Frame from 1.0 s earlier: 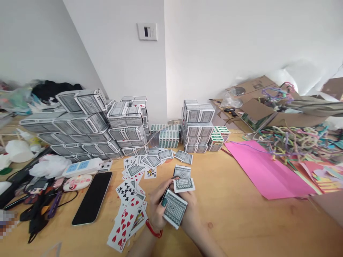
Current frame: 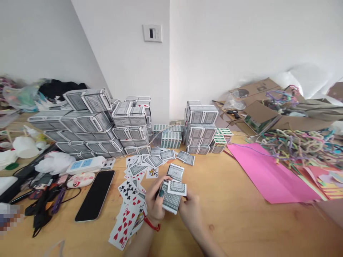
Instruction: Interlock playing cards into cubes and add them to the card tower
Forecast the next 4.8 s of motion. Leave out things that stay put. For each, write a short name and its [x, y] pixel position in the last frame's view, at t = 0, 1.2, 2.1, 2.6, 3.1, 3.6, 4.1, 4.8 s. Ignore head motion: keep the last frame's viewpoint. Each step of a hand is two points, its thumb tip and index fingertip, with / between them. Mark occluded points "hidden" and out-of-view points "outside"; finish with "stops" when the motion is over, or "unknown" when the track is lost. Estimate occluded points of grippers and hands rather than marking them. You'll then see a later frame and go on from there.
left hand: [163, 192]/[169, 180] [151, 178]/[158, 169] [153, 173]/[160, 170] [153, 172]/[160, 168] [153, 172]/[161, 168] [157, 175]/[163, 172] [159, 177]/[164, 172] [160, 180]/[166, 174]
right hand: [177, 195]/[172, 194] [172, 184]/[167, 164] [175, 176]/[170, 169] [177, 177]/[174, 170] [178, 180]/[176, 172] [176, 178]/[175, 171] [174, 181]/[173, 163] [171, 186]/[168, 164]

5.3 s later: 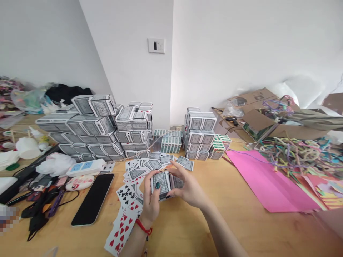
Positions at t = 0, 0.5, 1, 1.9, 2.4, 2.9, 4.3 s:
L-shaped playing card box: [167, 184] [159, 177] [170, 191] [177, 191] [170, 177] [168, 174] [172, 174]
left hand: [157, 187]/[158, 173] [141, 180]/[142, 169] [154, 175]/[159, 168] [160, 180]/[166, 177] [157, 177]/[161, 171] unknown
right hand: [168, 197]/[171, 162] [182, 170]/[180, 173] [179, 171]/[172, 171] [189, 161]/[184, 162] [180, 167]/[178, 159] [173, 177]/[170, 180] [168, 182]/[165, 183]

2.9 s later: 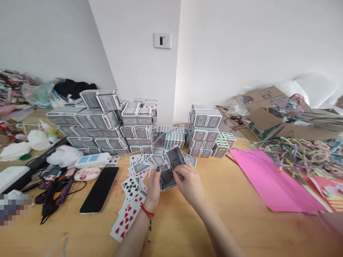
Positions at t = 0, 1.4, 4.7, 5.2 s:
L-shaped playing card box: [171, 168] [175, 170] hidden [176, 177]
right hand: [176, 172]/[173, 174] [171, 177]/[168, 178] [195, 167]/[193, 163] [192, 170]/[187, 161]

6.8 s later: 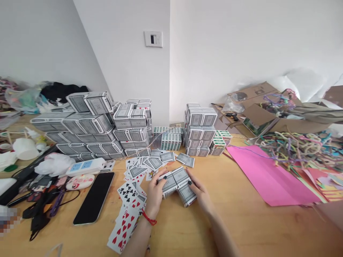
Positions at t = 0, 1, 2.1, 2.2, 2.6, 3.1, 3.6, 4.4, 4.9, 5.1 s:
L-shaped playing card box: [180, 184] [179, 186] [180, 194] [181, 194] [180, 195] [180, 193] [177, 188] stops
left hand: [165, 179]/[167, 171] [164, 178]/[166, 174] [161, 178]/[162, 174] [165, 180]/[167, 175] [168, 180]/[169, 176] [156, 177]/[154, 174] [161, 176]/[165, 169] [167, 181]/[164, 165] [166, 177]/[167, 166] [171, 192]/[169, 168]
right hand: [190, 183]/[187, 170] [187, 187]/[186, 167] [185, 181]/[183, 176] [186, 181]/[183, 175] [183, 182]/[182, 178] [186, 181]/[182, 177] [194, 179]/[190, 177] [182, 183]/[181, 170] [184, 183]/[185, 169] [191, 176]/[191, 165]

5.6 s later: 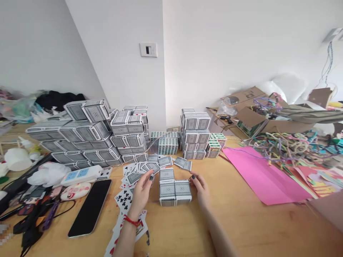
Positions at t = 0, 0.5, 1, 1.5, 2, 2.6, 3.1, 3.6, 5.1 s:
L-shaped playing card box: [174, 189] [173, 192] [172, 192] [178, 197] [163, 177] [173, 190] [168, 196] [169, 195] [178, 190]
left hand: [153, 180]/[154, 170] [167, 189]/[160, 170] [166, 190]/[163, 170] [175, 219]/[174, 182] [148, 178]/[162, 170] [158, 181]/[155, 167] [156, 184]/[154, 175] [159, 187]/[155, 176] [165, 180]/[169, 173]
right hand: [193, 178]/[190, 173] [178, 190]/[178, 181] [180, 186]/[179, 188] [198, 175]/[188, 177] [197, 176]/[188, 170] [188, 181]/[183, 174] [180, 194]/[176, 180] [185, 187]/[181, 176] [170, 201]/[169, 208]

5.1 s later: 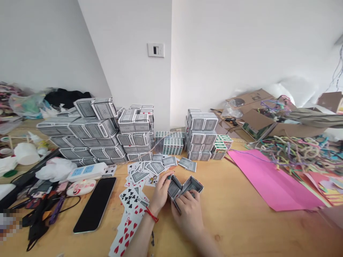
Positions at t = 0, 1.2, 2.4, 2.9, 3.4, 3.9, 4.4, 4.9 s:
L-shaped playing card box: [183, 191] [185, 194] [185, 195] [198, 182] [193, 179] [195, 177] stops
loose face-up playing cards: [130, 219] [130, 219] [130, 219] [130, 219] [130, 219] [138, 214] [156, 202] [160, 202]
left hand: [170, 179]/[174, 173] [166, 180]/[169, 172] [170, 183]/[174, 174] [157, 177]/[161, 172] [155, 189]/[159, 181] [148, 228]/[142, 203] [165, 218]/[165, 195] [153, 175]/[149, 165]
right hand: [175, 202]/[175, 208] [205, 183]/[202, 174] [198, 185]/[195, 177] [215, 179]/[212, 170] [213, 180]/[219, 172] [193, 189]/[188, 184] [195, 189]/[193, 186] [193, 192]/[190, 186]

